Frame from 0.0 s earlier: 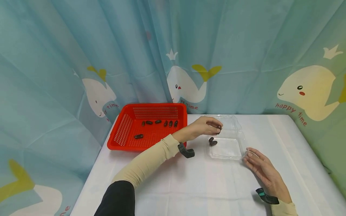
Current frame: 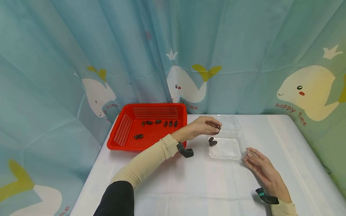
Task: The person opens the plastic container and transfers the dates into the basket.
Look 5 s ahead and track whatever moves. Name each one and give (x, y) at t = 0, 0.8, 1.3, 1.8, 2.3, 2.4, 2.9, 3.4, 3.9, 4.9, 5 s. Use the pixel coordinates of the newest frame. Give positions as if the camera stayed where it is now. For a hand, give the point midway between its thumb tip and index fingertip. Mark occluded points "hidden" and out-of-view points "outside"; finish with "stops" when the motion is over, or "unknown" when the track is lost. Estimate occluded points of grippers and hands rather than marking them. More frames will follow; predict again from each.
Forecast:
dark brown date: (218, 129) (189, 119) (178, 124) (175, 130) (176, 134) stops
left hand: (220, 129) (190, 117) (179, 120) (176, 128) (177, 132) (178, 132) (178, 134) (179, 135) (177, 132) (189, 127) (191, 128)

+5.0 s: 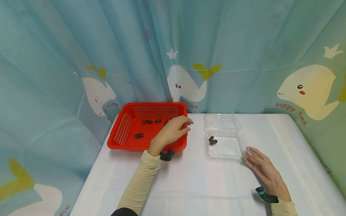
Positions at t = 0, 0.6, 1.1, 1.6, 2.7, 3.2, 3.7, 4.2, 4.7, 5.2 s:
dark brown date: (214, 142) (214, 142) (214, 142) hidden hidden (222, 146) (225, 142) (218, 139) (197, 129) (179, 125)
left hand: (191, 127) (207, 137) (218, 143) (221, 146) (219, 146) (225, 148) (229, 141) (221, 136) (197, 126) (180, 121)

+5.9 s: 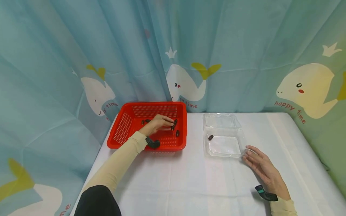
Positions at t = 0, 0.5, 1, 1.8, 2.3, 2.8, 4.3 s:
left hand: (173, 123) (172, 128) (173, 129) (174, 122) (183, 120) (199, 125) (210, 139)

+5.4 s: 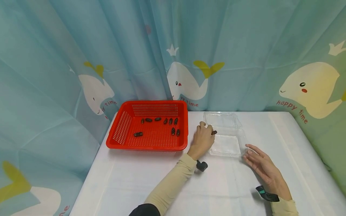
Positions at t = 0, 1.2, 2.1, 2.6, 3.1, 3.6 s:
dark brown date: (214, 133) (204, 124) (179, 122) (170, 124) (168, 126) (166, 129)
left hand: (212, 134) (203, 124) (179, 123) (169, 125) (166, 127) (165, 130)

